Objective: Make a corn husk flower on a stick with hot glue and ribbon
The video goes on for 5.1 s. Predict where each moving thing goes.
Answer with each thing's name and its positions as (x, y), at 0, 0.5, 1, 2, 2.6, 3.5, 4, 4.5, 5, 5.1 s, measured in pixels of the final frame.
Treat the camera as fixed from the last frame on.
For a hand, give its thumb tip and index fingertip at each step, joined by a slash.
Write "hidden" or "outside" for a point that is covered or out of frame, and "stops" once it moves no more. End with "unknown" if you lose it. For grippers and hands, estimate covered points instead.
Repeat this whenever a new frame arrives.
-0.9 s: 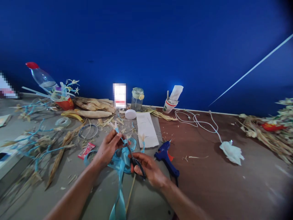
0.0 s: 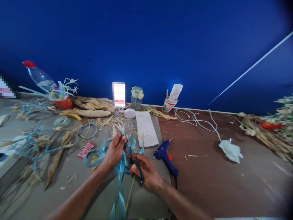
black-handled scissors: (133, 159) (132, 161) (132, 162) (132, 162) (134, 162) (138, 159) (133, 162) (130, 163) (130, 165) (130, 165)
corn husk flower with blue stem: (122, 130) (123, 128) (123, 128) (121, 128) (123, 130) (118, 125) (111, 123) (121, 128) (124, 124) (124, 123)
light blue satin ribbon: (121, 166) (122, 167) (122, 169) (122, 171) (123, 172) (122, 161) (120, 160) (121, 169) stops
left hand: (128, 137)/(125, 143) (127, 137)/(125, 143) (126, 137)/(124, 144) (127, 136)/(124, 144) (128, 137)/(125, 145) (122, 133)/(123, 134) (116, 131)/(115, 133) (116, 134)/(115, 133) (117, 135)/(117, 134) (119, 136)/(120, 133)
right hand: (133, 167)/(127, 160) (131, 166)/(128, 164) (131, 167)/(127, 166) (131, 166)/(128, 168) (132, 166)/(130, 169) (131, 160)/(130, 161) (129, 165)/(131, 153) (131, 164)/(128, 154) (135, 150)/(129, 149) (144, 143)/(142, 143)

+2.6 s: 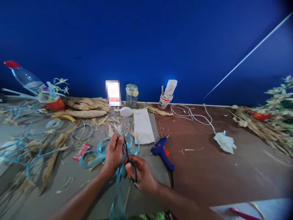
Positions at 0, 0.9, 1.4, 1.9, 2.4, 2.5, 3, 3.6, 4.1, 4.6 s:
corn husk flower with blue stem: (119, 129) (113, 125) (104, 123) (116, 127) (118, 123) (118, 122) (119, 131) (118, 126) (115, 125) (120, 127)
corn husk flower with blue stem: (137, 136) (137, 136) (137, 136) (137, 136) (137, 136) (140, 138) (139, 140) (134, 133) (134, 129) (134, 129)
light blue satin ribbon: (120, 170) (119, 160) (117, 159) (118, 167) stops
left hand: (124, 136)/(121, 144) (117, 132)/(119, 134) (111, 131)/(109, 133) (110, 133)/(109, 133) (112, 135)/(112, 133) (114, 136)/(114, 133) (125, 144)/(126, 140) (122, 142)/(121, 140) (120, 138)/(120, 137) (125, 140)/(126, 138)
right hand: (128, 165)/(127, 168) (127, 158)/(127, 160) (126, 163)/(128, 151) (128, 163)/(125, 153) (132, 148)/(126, 148) (141, 141)/(138, 141) (143, 145)/(144, 146) (133, 145)/(139, 143) (135, 139)/(139, 141) (135, 139)/(139, 141)

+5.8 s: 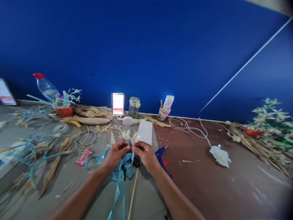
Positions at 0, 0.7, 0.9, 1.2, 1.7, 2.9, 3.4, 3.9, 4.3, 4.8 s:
corn husk flower with blue stem: (126, 136) (117, 134) (120, 133) (121, 132) (117, 131) hidden hidden hidden hidden hidden
corn husk flower with blue stem: (134, 139) (137, 137) (136, 137) (137, 135) (138, 135) (146, 130) (142, 106) (131, 106) (128, 107) (126, 108)
left hand: (131, 147)/(130, 147) (127, 143)/(127, 142) (128, 143)/(127, 143) (127, 141)/(126, 142) (122, 137)/(120, 137) (132, 152)/(130, 152) (130, 151)/(130, 151) stops
right hand: (132, 148)/(133, 149) (135, 146)/(137, 147) (134, 146)/(137, 148) (135, 146)/(138, 148) (135, 146)/(137, 148) (140, 139)/(141, 142) (138, 112)/(138, 115) (130, 112)/(130, 114) (129, 113)/(128, 114) (129, 113)/(127, 115)

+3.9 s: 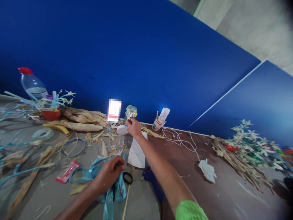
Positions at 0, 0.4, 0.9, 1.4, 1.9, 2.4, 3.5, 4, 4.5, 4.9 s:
corn husk flower with blue stem: (129, 116) (127, 117) (124, 117) (127, 124) (117, 157) (120, 157) (127, 151) (125, 147) (126, 148) (125, 150)
left hand: (123, 166)/(123, 168) (124, 166)/(123, 168) (124, 166)/(123, 168) (122, 163)/(122, 166) (112, 150)/(111, 151) (116, 154)/(115, 156) (124, 162)/(125, 162) (124, 162)/(122, 162) (125, 165)/(125, 165) (125, 168)/(125, 167)
right hand: (127, 122)/(126, 123) (126, 122)/(124, 123) (126, 123)/(123, 124) (128, 126)/(128, 123) (125, 150)/(123, 147) (128, 156)/(125, 156) (125, 150)/(127, 153) (127, 151)/(129, 146) (132, 150)/(130, 150) (130, 150)/(128, 150)

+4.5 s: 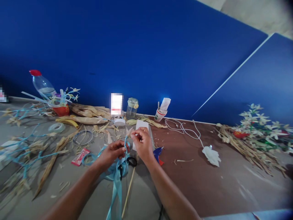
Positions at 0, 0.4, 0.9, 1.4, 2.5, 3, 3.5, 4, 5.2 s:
corn husk flower with blue stem: (128, 134) (127, 136) (123, 140) (123, 143) stops
left hand: (128, 148)/(128, 149) (127, 151)/(128, 150) (123, 144)/(122, 147) (122, 146)/(121, 147) (123, 148)/(123, 149) stops
right hand: (133, 135)/(132, 135) (131, 135)/(130, 136) (129, 144)/(126, 144) (128, 150)/(124, 151) (129, 149)/(122, 141) (128, 154)/(121, 151) (130, 156)/(124, 150) (129, 156)/(119, 152) (125, 152)/(120, 145)

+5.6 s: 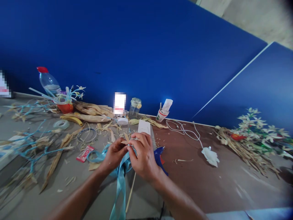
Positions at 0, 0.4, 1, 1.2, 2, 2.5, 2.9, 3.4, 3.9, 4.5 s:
corn husk flower with blue stem: (127, 142) (128, 142) (127, 144) (127, 144) (128, 143) (128, 142) (124, 140) (118, 135) stops
left hand: (131, 147)/(128, 147) (131, 147)/(128, 147) (132, 147)/(127, 150) (132, 148)/(127, 150) (131, 149)/(128, 150) (128, 146)/(128, 147) (127, 144)/(128, 143) (122, 138)/(124, 137) (124, 138)/(124, 138) (119, 141)/(116, 142)
right hand: (131, 146)/(126, 145) (133, 146)/(129, 144) (133, 148)/(128, 149) (133, 149)/(128, 149) (131, 149)/(127, 145) (141, 146)/(143, 130) (138, 139)/(135, 136) (127, 152)/(126, 154) (126, 148)/(125, 152) (138, 138)/(135, 138)

